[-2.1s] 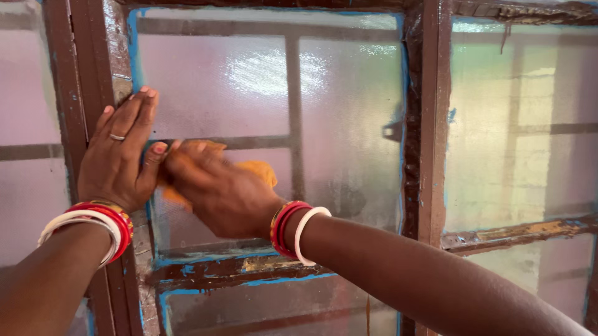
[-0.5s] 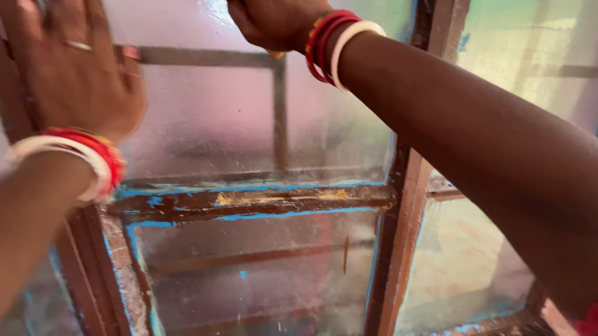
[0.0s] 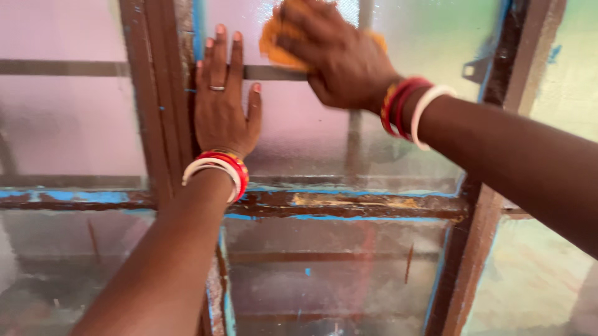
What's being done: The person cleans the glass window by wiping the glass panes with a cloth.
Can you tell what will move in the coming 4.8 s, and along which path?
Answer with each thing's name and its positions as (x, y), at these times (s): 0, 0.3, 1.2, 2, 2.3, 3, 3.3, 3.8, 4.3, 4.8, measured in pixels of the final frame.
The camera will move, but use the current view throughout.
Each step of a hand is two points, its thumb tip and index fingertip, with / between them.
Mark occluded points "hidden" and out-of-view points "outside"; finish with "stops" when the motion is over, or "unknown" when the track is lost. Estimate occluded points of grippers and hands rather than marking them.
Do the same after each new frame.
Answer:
orange cloth: (297, 42) (292, 134) (292, 61) outside (440, 8) (296, 38) (430, 57) (395, 62) (291, 78) (446, 124)
left hand: (251, 83)/(237, 33) (240, 89)/(235, 36) (244, 86)/(238, 39) (250, 86)/(243, 40) (255, 90)/(245, 49) (258, 92)/(253, 48) (256, 92)/(251, 46) stops
right hand: (311, 65)/(276, 32) (297, 154)/(258, 137) (297, 72)/(261, 57) (410, 4)/outside (437, 20)/outside (311, 67)/(301, 24) (428, 79)/(439, 32) (379, 86)/(402, 39) (296, 108)/(292, 64) (443, 141)/(458, 97)

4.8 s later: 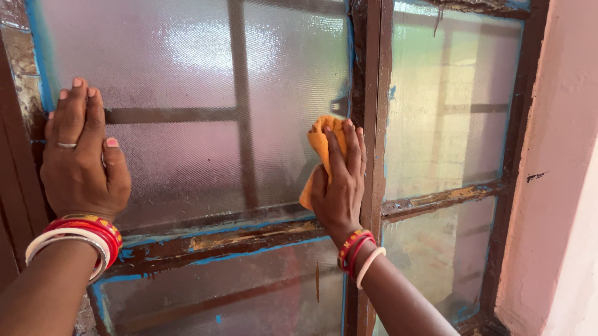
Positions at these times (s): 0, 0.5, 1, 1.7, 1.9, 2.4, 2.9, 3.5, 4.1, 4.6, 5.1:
orange cloth: (324, 151) (226, 162) (231, 174) (253, 167) (168, 167) (153, 172) (302, 142) (127, 142) (307, 111) (165, 85) (212, 59)
left hand: (105, 140)/(93, 89) (104, 138)/(92, 91) (98, 139)/(88, 91) (142, 157)/(105, 98) (137, 160)/(106, 97) (124, 158)/(100, 108) (128, 160)/(100, 112) (107, 155)/(94, 109) (118, 158)/(93, 109) (108, 161)/(86, 109) (73, 118)/(32, 63)
right hand: (325, 166)/(328, 128) (222, 190)/(220, 144) (236, 201)/(232, 152) (243, 197)/(249, 150) (155, 211)/(152, 160) (173, 203)/(147, 163) (300, 160)/(306, 120) (116, 176)/(114, 134) (306, 134)/(309, 94) (165, 120)/(159, 74) (226, 86)/(211, 40)

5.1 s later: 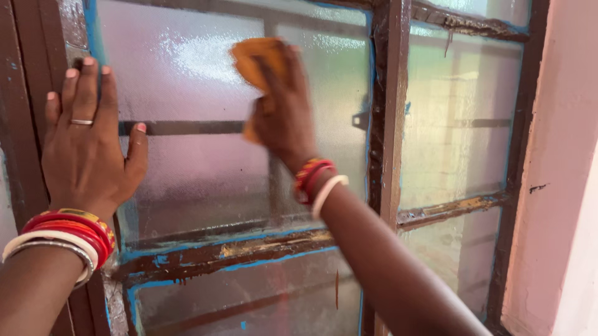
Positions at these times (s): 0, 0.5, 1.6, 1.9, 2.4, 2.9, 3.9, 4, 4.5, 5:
orange cloth: (257, 73) (325, 40) (108, 133) (109, 77) outside (354, 4) (171, 100) (173, 102) (335, 121) (350, 137)
left hand: (136, 127)/(103, 76) (147, 129)/(111, 73) (123, 135)/(20, 52) (153, 140)/(73, 62) (161, 139)/(133, 81) (167, 143)/(138, 88) (177, 145)/(149, 97) (176, 148)/(149, 100) (187, 157)/(147, 98) (187, 162)/(144, 104)
right hand: (267, 97)/(259, 56) (313, 54)/(334, 19) (125, 172)/(78, 135) (131, 122)/(84, 92) outside (363, 19)/outside (175, 147)/(152, 86) (176, 144)/(156, 88) (341, 143)/(332, 105) (349, 163)/(352, 121)

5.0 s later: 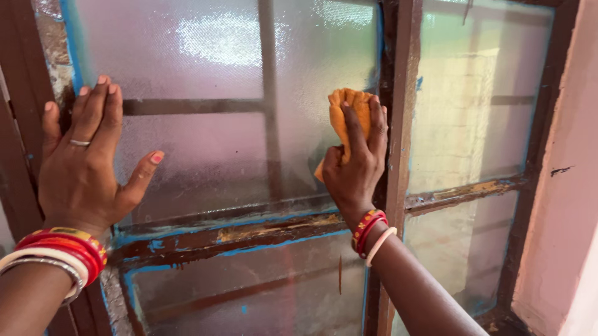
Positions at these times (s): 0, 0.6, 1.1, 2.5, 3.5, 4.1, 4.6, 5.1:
orange cloth: (346, 121) (147, 129) (289, 118) (114, 237) (206, 222) (368, 175) (298, 117) (192, 164)
left hand: (158, 151)/(109, 86) (142, 149)/(113, 91) (140, 184)/(109, 124) (98, 200)/(18, 120) (146, 186)/(128, 138) (178, 177)/(144, 127) (179, 180)/(145, 132) (176, 189)/(144, 135)
right hand: (345, 150)/(347, 103) (149, 169)/(133, 120) (293, 142)/(285, 94) (143, 260)/(95, 243) (208, 254)/(185, 230) (369, 195)/(353, 164) (299, 143)/(296, 94) (211, 186)/(183, 149)

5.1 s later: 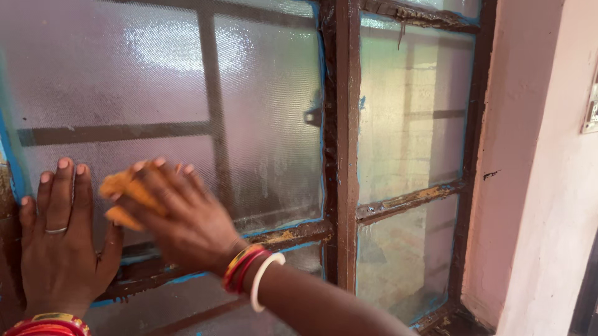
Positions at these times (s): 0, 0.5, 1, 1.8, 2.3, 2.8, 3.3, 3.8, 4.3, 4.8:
orange cloth: (134, 196) (301, 110) (113, 128) (293, 40) (144, 54) (96, 107) (270, 16) outside (234, 21) outside
left hand: (118, 222)/(79, 171) (119, 217)/(79, 171) (117, 220)/(77, 172) (117, 218)/(75, 168) (119, 220)/(72, 170) (118, 220)/(74, 172) (116, 224)/(67, 174) (115, 223)/(67, 172) (113, 224)/(69, 175) (107, 225)/(60, 174)
right hand: (155, 216)/(122, 182) (303, 128)/(300, 90) (129, 155)/(102, 117) (296, 61)/(290, 20) (157, 90)/(136, 48) (136, 126)/(82, 100) (277, 35)/outside (112, 41)/outside (227, 37)/(216, 10) (110, 16)/outside

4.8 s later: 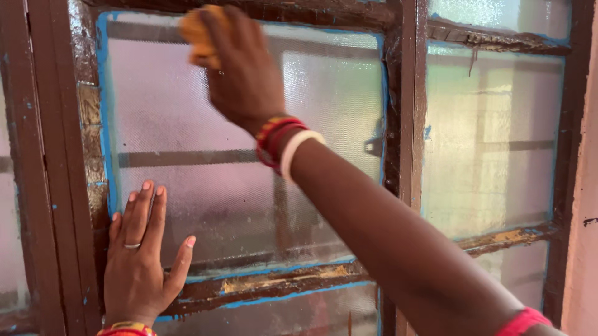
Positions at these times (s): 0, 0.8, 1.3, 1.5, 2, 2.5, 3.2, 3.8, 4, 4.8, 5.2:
orange cloth: (206, 37) (120, 171) (137, 84) (140, 173) (173, 157) (352, 133) (178, 183) (353, 191) (356, 201) (201, 219) (357, 233)
left hand: (189, 238)/(160, 191) (178, 244)/(100, 197) (172, 246)/(101, 196) (165, 248)/(96, 197) (166, 237)/(112, 194) (174, 234)/(131, 191) (162, 235)/(139, 192) (171, 235)/(139, 193) (176, 237)/(142, 194) (165, 240)/(143, 197) (171, 236)/(143, 193)
right hand: (210, 62)/(209, 12) (134, 196)/(93, 167) (163, 106)/(130, 75) (153, 200)/(119, 175) (200, 173)/(168, 149) (351, 144)/(360, 108) (172, 220)/(159, 177) (350, 203)/(356, 166) (355, 206)/(370, 175) (225, 243)/(201, 210) (352, 239)/(360, 207)

